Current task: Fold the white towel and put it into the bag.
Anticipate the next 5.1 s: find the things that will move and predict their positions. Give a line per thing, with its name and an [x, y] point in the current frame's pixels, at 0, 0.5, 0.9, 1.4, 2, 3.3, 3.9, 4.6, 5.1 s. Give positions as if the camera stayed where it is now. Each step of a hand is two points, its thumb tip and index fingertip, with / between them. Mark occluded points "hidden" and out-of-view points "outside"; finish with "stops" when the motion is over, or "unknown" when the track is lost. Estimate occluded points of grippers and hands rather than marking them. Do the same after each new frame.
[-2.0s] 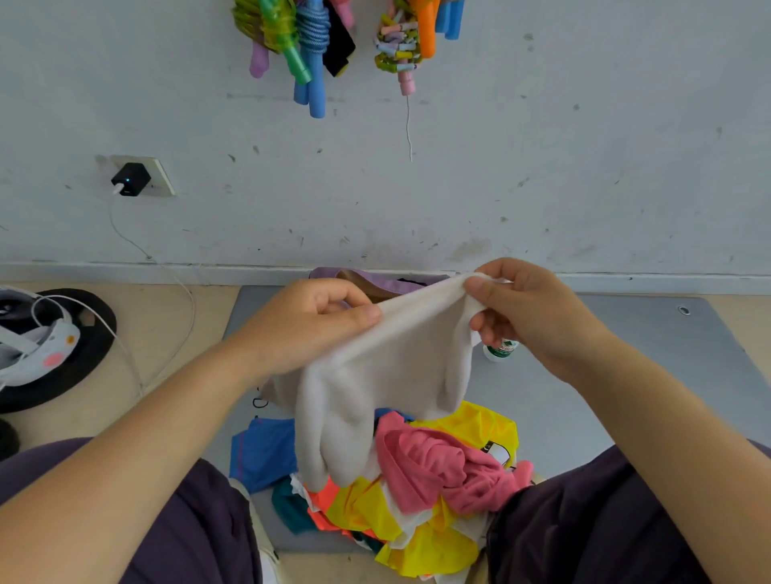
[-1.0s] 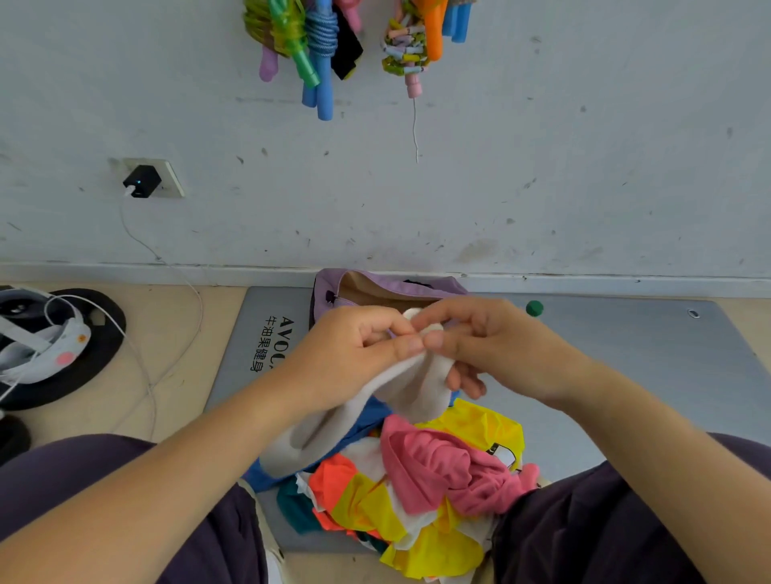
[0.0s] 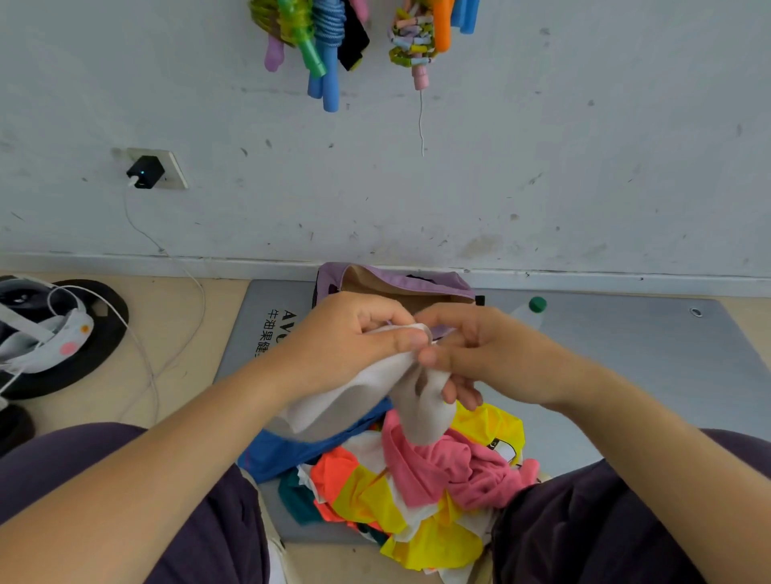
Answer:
white towel: [379, 388] [420, 355] [387, 363] [404, 390] [408, 406] [421, 375] [408, 335] [409, 373] [408, 408]
left hand: [425, 334]/[424, 345] [375, 299]/[377, 308] [375, 291]/[373, 293] [384, 299]/[387, 308] [415, 310]/[437, 314] [395, 314]/[400, 316] [327, 279]/[334, 279] [365, 304]/[363, 306] [422, 351]/[425, 353]
right hand: [419, 352]/[402, 337] [465, 305]/[468, 313] [449, 326]/[440, 314] [430, 371]/[428, 381] [416, 323]/[438, 322] [434, 348]/[447, 345] [507, 311]/[505, 309] [475, 319]/[470, 322] [440, 326]/[435, 300]

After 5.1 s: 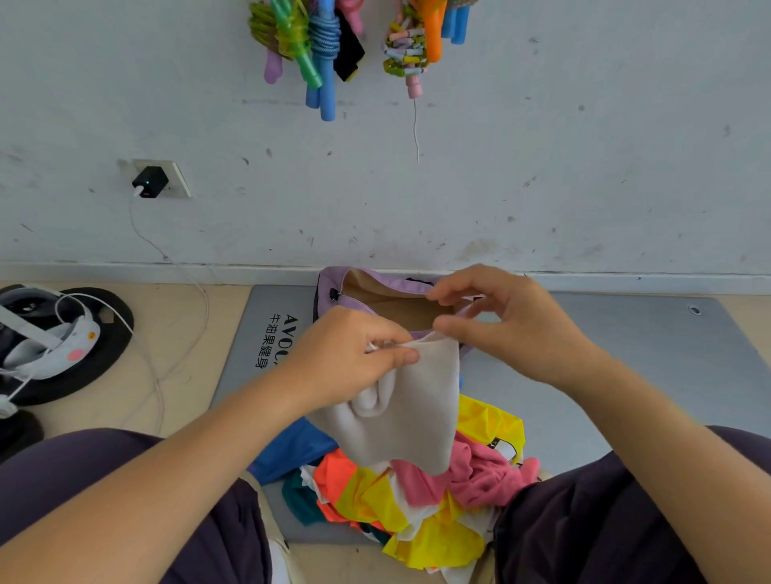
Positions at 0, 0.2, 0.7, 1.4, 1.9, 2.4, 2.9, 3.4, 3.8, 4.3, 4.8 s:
white towel: [404, 403] [402, 394] [407, 317] [388, 351] [403, 410] [405, 362] [413, 336] [419, 391] [414, 327] [415, 322] [414, 346]
left hand: [417, 348]/[421, 350] [417, 347]/[421, 349] [294, 269]/[292, 268] [340, 288]/[342, 294] [399, 310]/[411, 312] [386, 302]/[386, 287] [368, 292]/[371, 289] [413, 335]/[423, 313] [372, 276]/[380, 277] [375, 281]/[376, 253] [370, 307]/[370, 295]
right hand: [433, 323]/[428, 299] [418, 350]/[420, 344] [525, 259]/[530, 269] [451, 331]/[446, 325] [411, 325]/[412, 325] [457, 319]/[461, 315] [463, 314]/[470, 308] [495, 243]/[471, 265] [472, 271]/[452, 276] [472, 273]/[468, 258] [461, 315]/[468, 301]

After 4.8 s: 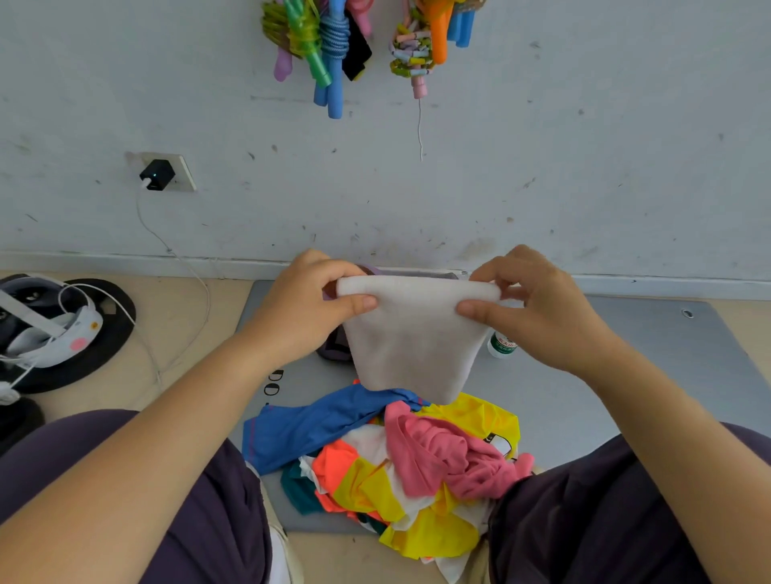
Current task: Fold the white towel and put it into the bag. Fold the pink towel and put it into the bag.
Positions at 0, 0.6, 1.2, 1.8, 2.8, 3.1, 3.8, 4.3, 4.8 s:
white towel: [416, 334] [421, 331] [420, 328] [407, 326] [416, 284] [442, 308] [380, 305] [385, 300] [385, 300]
pink towel: [448, 455] [448, 455] [448, 455] [448, 455] [448, 455] [448, 455] [448, 455] [448, 455] [429, 431]
left hand: [375, 296]/[375, 284] [389, 292]/[404, 284] [397, 327]/[390, 268] [388, 290]/[374, 274] [418, 277]/[409, 267] [394, 311]/[382, 302] [373, 322]/[362, 313] [395, 329]/[385, 345] [408, 386]/[408, 397]
right hand: [462, 305]/[468, 292] [464, 275]/[448, 260] [446, 340]/[450, 280] [454, 314]/[430, 312] [416, 287]/[413, 303] [442, 296]/[446, 311] [384, 310]/[391, 309] [416, 327]/[413, 338] [411, 399]/[432, 406]

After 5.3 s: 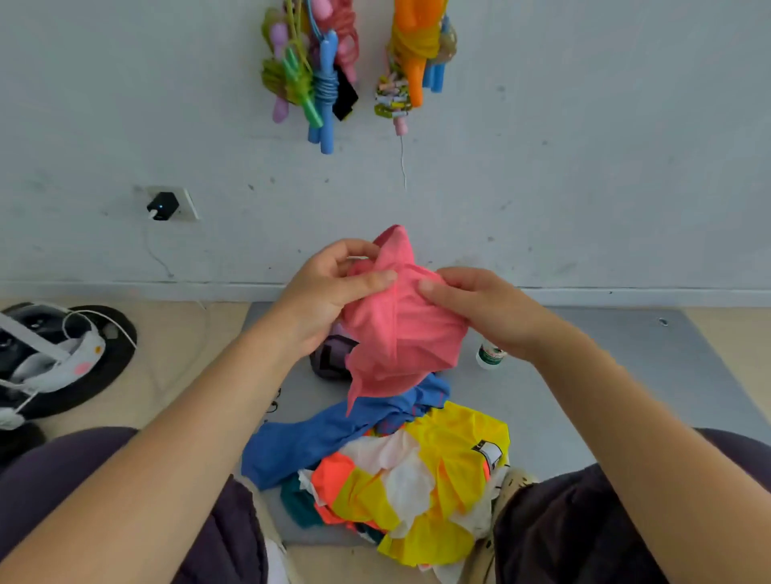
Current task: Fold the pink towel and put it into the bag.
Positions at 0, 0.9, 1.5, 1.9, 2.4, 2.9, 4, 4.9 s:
pink towel: [400, 323] [420, 397] [422, 386] [418, 357] [394, 399] [385, 366] [372, 391] [377, 375]
left hand: [397, 282]/[385, 253] [407, 339]/[404, 327] [390, 338]/[391, 342] [355, 307]/[354, 315] [408, 344]/[406, 345] [364, 300]/[362, 287] [358, 290]/[358, 309] [352, 315]/[348, 293]
right hand: [416, 280]/[418, 301] [413, 314]/[430, 348] [437, 303]/[434, 315] [446, 297]/[445, 308] [404, 333]/[401, 343] [413, 354]/[411, 355] [405, 358]/[401, 357] [429, 313]/[429, 317]

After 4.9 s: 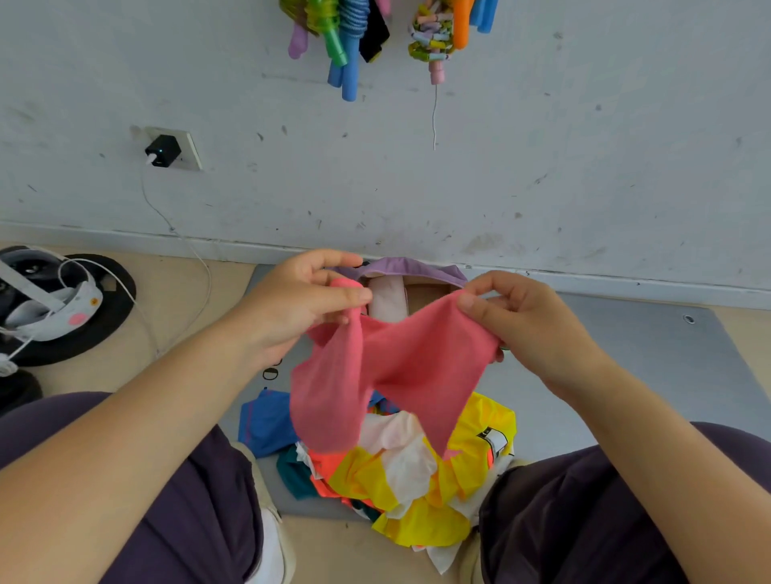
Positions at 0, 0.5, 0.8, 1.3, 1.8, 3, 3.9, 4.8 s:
pink towel: [392, 361] [410, 378] [386, 396] [404, 387] [402, 390] [386, 362] [418, 354] [399, 355]
left hand: [369, 293]/[365, 267] [396, 305]/[395, 297] [402, 316]/[403, 306] [404, 301]/[420, 289] [421, 319]/[429, 298] [340, 270]/[348, 272] [311, 277]/[311, 295] [392, 311]/[395, 313]
right hand: [460, 298]/[458, 302] [429, 337]/[418, 328] [427, 326]/[426, 333] [417, 322]/[417, 315] [422, 318]/[435, 312] [452, 338]/[457, 337] [509, 300]/[523, 309] [436, 356]/[426, 346]

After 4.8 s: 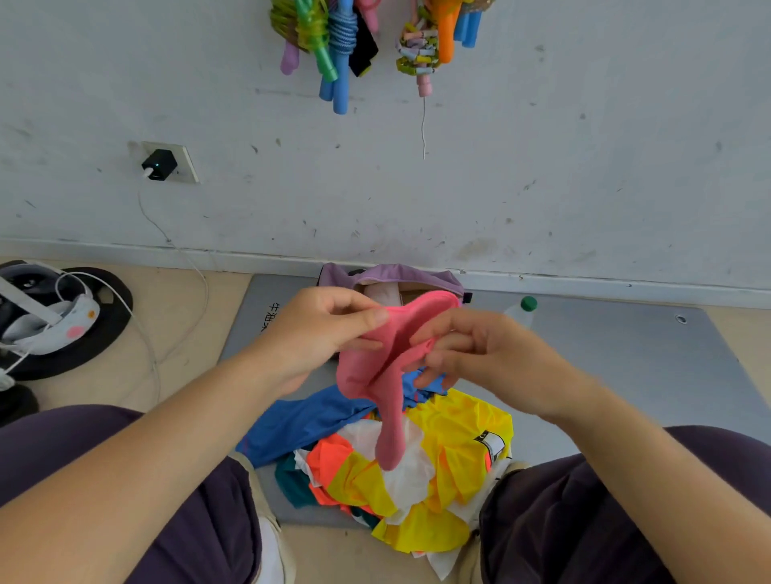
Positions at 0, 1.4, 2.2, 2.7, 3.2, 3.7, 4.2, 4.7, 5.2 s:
pink towel: [392, 359] [411, 344] [407, 364] [413, 393] [409, 340] [422, 352] [408, 343] [423, 348] [430, 355]
left hand: [383, 315]/[387, 318] [355, 307]/[360, 304] [382, 316]/[400, 310] [369, 282]/[370, 240] [375, 312]/[375, 287] [382, 281]/[396, 309] [382, 298]/[374, 283] [390, 348]/[385, 295] [396, 350]/[383, 341]
right hand: [427, 359]/[416, 349] [461, 331]/[461, 305] [467, 301]/[435, 312] [467, 292]/[474, 268] [457, 320]/[455, 295] [482, 277]/[482, 308] [456, 317]/[466, 258] [447, 332]/[448, 312] [466, 300]/[460, 314]

